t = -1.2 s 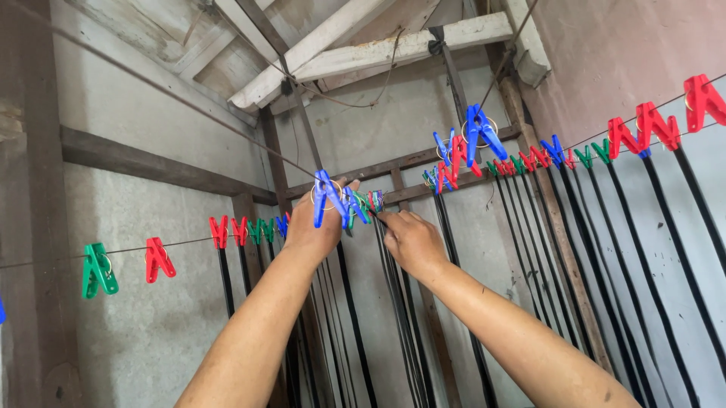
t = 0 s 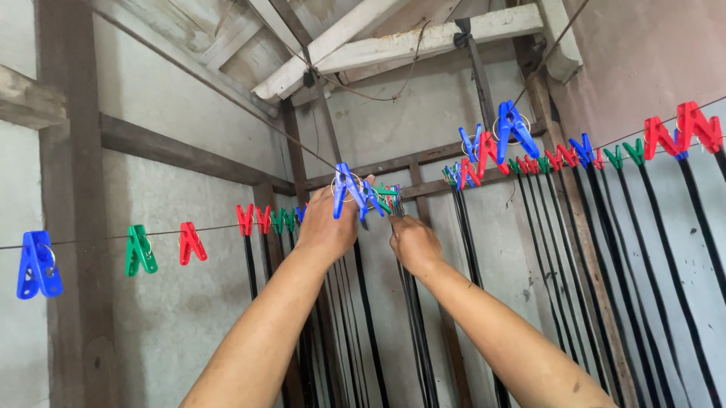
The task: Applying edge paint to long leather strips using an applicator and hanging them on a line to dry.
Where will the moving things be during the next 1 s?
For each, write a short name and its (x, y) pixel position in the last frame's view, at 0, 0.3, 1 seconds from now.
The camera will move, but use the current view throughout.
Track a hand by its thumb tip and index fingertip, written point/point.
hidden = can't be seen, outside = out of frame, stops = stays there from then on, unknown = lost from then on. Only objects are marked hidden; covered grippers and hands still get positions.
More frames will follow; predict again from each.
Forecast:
left hand: (355, 207)/(361, 202) (355, 217)/(359, 208) (379, 273)/(374, 240)
right hand: (395, 235)/(391, 220) (395, 235)/(392, 220) (406, 249)/(403, 236)

